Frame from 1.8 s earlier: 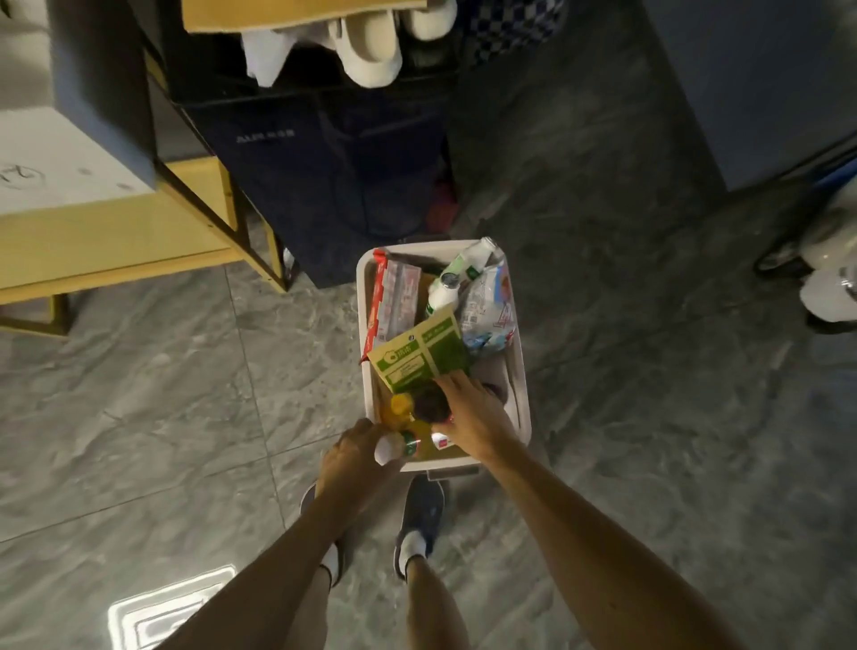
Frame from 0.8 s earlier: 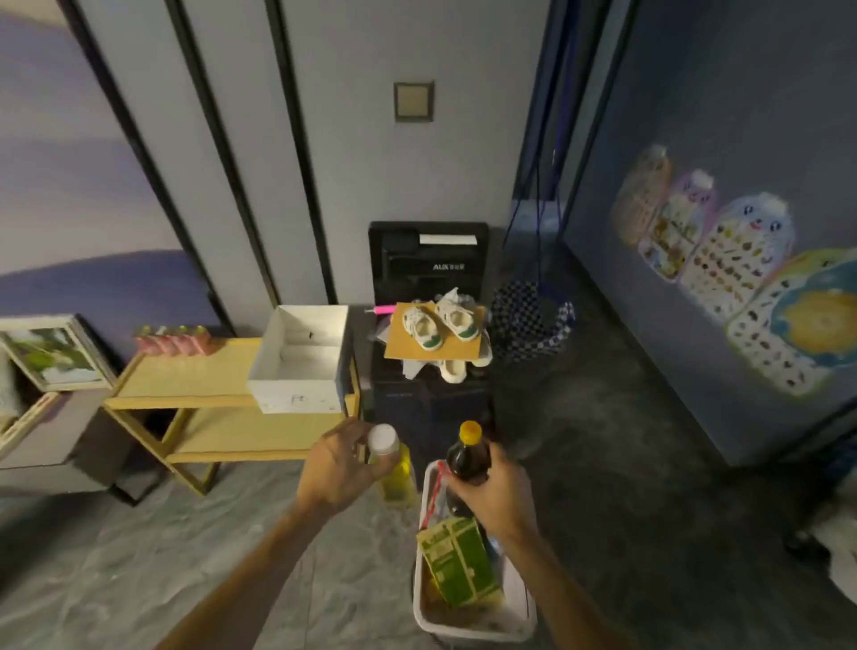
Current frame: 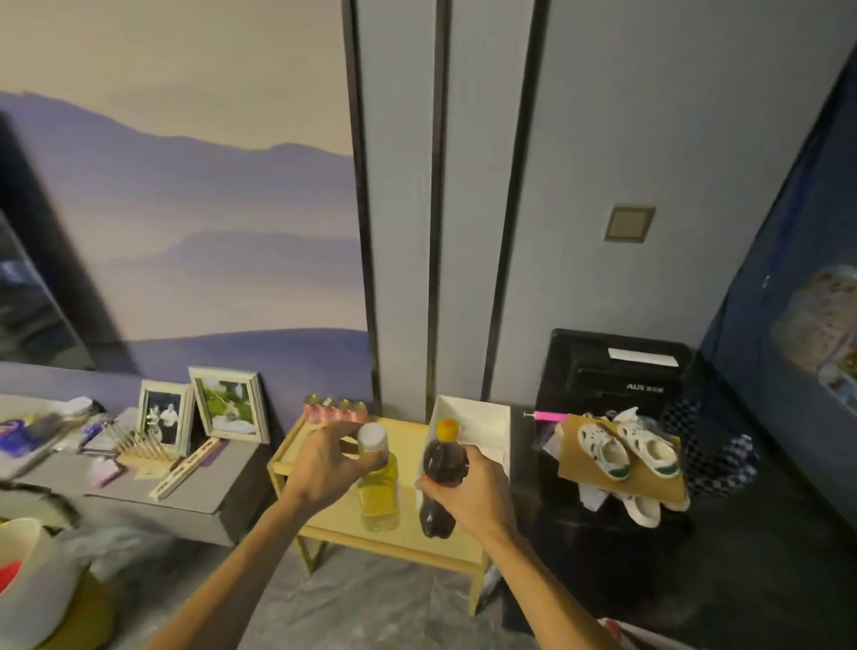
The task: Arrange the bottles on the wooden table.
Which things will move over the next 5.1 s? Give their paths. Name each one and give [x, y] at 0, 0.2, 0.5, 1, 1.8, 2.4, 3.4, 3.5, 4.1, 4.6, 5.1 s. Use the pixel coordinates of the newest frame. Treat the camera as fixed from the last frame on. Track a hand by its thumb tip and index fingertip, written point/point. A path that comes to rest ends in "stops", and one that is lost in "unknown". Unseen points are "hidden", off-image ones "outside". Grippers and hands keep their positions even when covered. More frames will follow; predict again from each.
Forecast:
yellow drink bottle with white cap: [378, 482] [349, 448] [356, 407] [376, 394] [380, 409] stops
cola bottle with yellow cap: [442, 476] [403, 441] [394, 406] [401, 391] [403, 407] stops
left hand: [389, 454]/[377, 431] [359, 422]/[350, 401] [362, 382]/[354, 372] [383, 381]/[375, 372] [382, 407]/[379, 391] [390, 388]/[383, 378] [541, 495]/[554, 445] [565, 540]/[576, 476] outside/[666, 588] outside/[673, 604] outside
right hand: [412, 479]/[446, 456] [374, 443]/[407, 428] [368, 406]/[398, 399] [385, 393]/[405, 388] [387, 408]/[409, 400] [390, 391]/[418, 384] [584, 578]/outside outside outside outside [686, 641]/outside

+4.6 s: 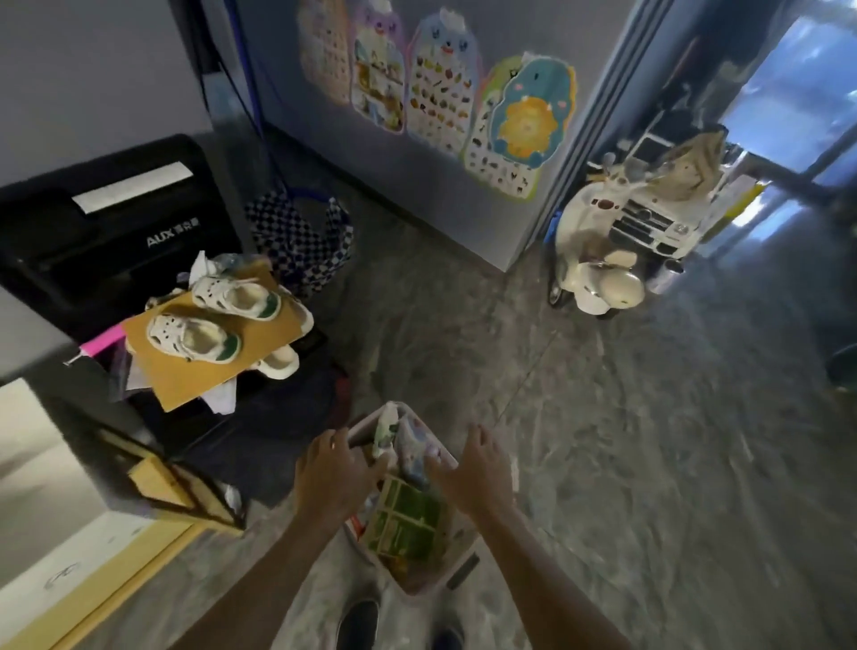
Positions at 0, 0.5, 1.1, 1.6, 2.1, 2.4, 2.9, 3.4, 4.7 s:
small white bottle with green label: hidden [384, 452] [379, 461] [305, 458] outside outside outside outside outside
small white bottle with green label: hidden [382, 431] [380, 427] [343, 402] outside outside outside outside outside
left hand: [388, 448]/[346, 431] [395, 446]/[373, 445] [388, 458]/[373, 451] [316, 452]/[296, 454] outside outside outside outside outside
right hand: [426, 449]/[472, 424] [376, 416]/[399, 409] [374, 423]/[387, 423] [334, 406]/[348, 398] outside outside outside outside outside

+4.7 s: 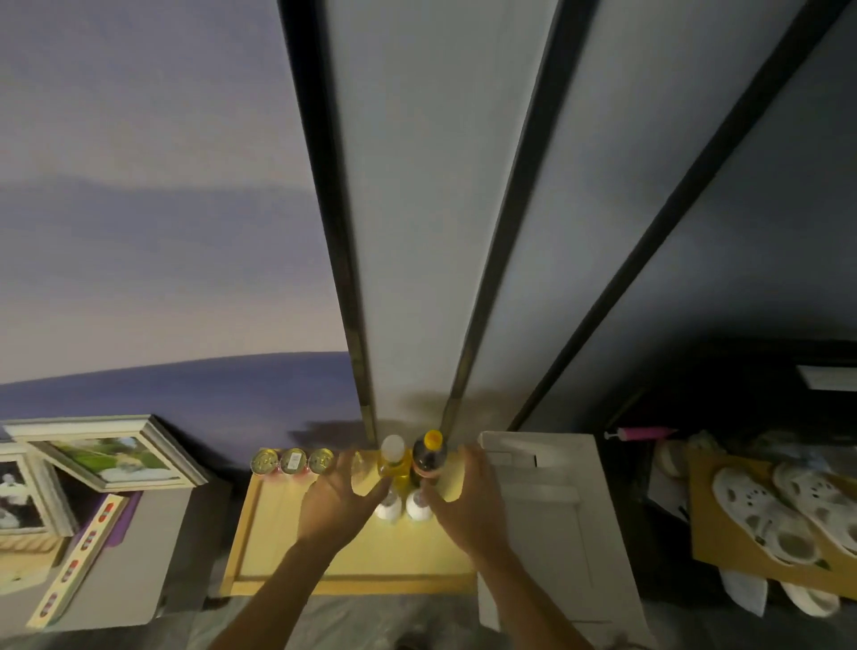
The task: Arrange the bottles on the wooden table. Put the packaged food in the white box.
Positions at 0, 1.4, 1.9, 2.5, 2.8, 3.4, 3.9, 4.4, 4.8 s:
flat green food packet: outside outside outside outside outside outside outside outside [688, 620]
blue and white snack bag: outside outside outside outside outside outside outside outside [787, 595]

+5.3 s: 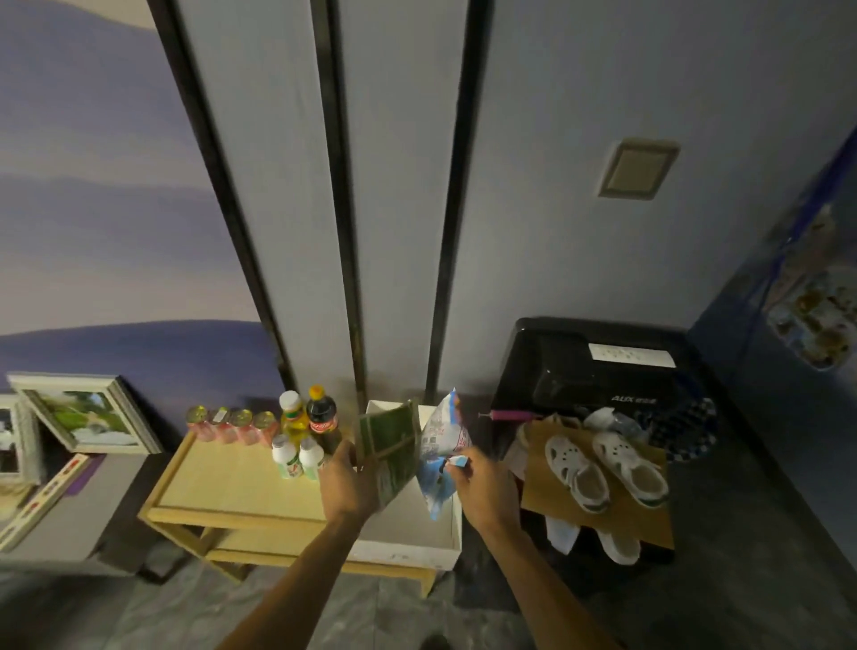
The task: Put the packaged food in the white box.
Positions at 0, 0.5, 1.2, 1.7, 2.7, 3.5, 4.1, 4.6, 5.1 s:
flat green food packet: [390, 450] [382, 463] [382, 492] stops
blue and white snack bag: [441, 452] [430, 454] [428, 483] stops
red and white food packet: outside outside outside outside outside outside outside [514, 567] [373, 439]
clear and yellow snack bag: outside outside outside outside outside outside outside [622, 612] [449, 463]
left hand: [373, 457]/[371, 450] [372, 484]/[368, 482] [385, 467]/[345, 432] [448, 468]/[425, 402] outside outside outside [517, 607]/[524, 564] [377, 481]/[389, 442]
right hand: [449, 461]/[458, 456] [433, 462]/[439, 451] [427, 443]/[450, 443] [503, 508]/[573, 504] outside outside outside outside [470, 475]/[466, 489]

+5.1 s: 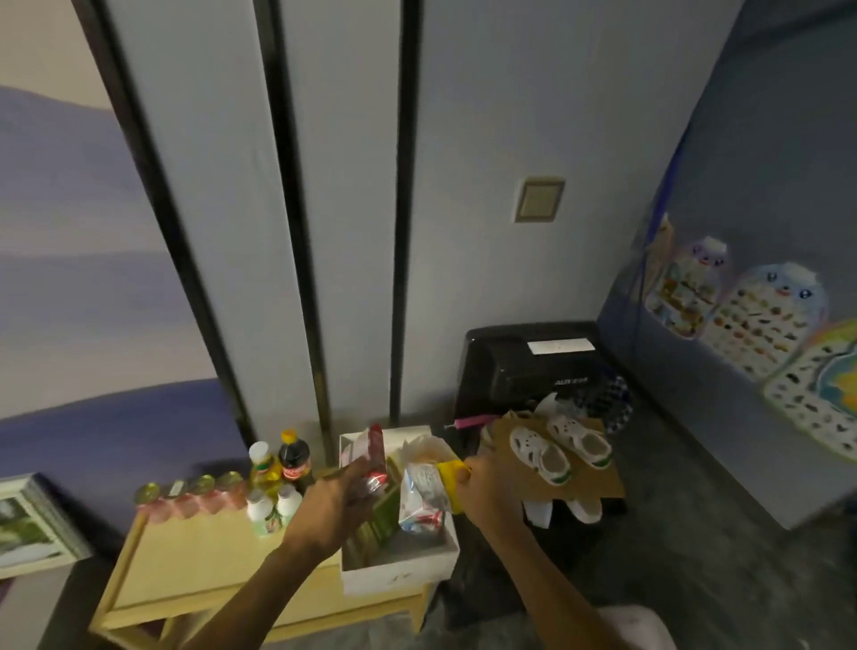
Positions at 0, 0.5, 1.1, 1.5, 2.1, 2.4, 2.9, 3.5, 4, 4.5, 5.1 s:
clear and yellow snack bag: [437, 469] [412, 447] [410, 461] [421, 453] stops
clear and yellow snack bag: outside outside outside outside outside outside outside outside outside outside [726, 608]
small orange snack packet: outside outside outside outside outside outside outside outside outside outside [810, 625]
left hand: [378, 499]/[382, 460] [382, 501]/[386, 474] [385, 487]/[378, 455] [419, 432]/[397, 404] [679, 624]/[628, 533] outside outside outside outside outside [733, 633]/[676, 572]
right hand: [461, 472]/[460, 484] [417, 450]/[423, 468] [407, 458]/[417, 467] [460, 442]/[505, 420] outside outside outside outside outside outside [783, 649]/[825, 594]

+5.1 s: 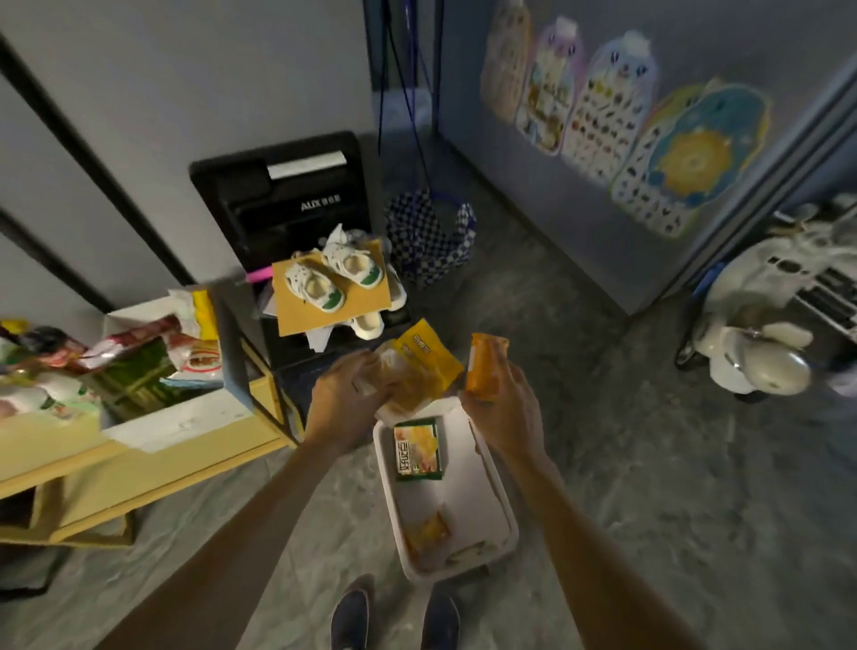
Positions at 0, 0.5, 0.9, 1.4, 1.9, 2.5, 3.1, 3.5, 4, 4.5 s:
clear and yellow snack bag: [411, 370] [248, 347] [83, 337] [95, 359] [154, 374] [152, 381] [152, 381] [152, 381] [152, 381] hidden
small orange snack packet: [486, 366] [327, 324] [164, 311] [152, 342] [187, 370] [207, 381] stops
left hand: [401, 387]/[374, 353] [229, 381]/[192, 345] [61, 364]/[26, 339] [84, 378]/[62, 375] [137, 394]/[122, 383] [119, 367]/[91, 356] [134, 371]/[130, 314] [274, 453]/[284, 378] [367, 497]/[363, 444] [415, 478]/[409, 447]
right hand: [460, 389]/[498, 339] [307, 361]/[330, 280] [140, 348]/[169, 273] [129, 373]/[146, 309] [147, 389]/[190, 349] [161, 375]/[205, 328] [217, 402]/[313, 371] [339, 515]/[441, 505] [388, 538]/[460, 543] [430, 503]/[459, 522]

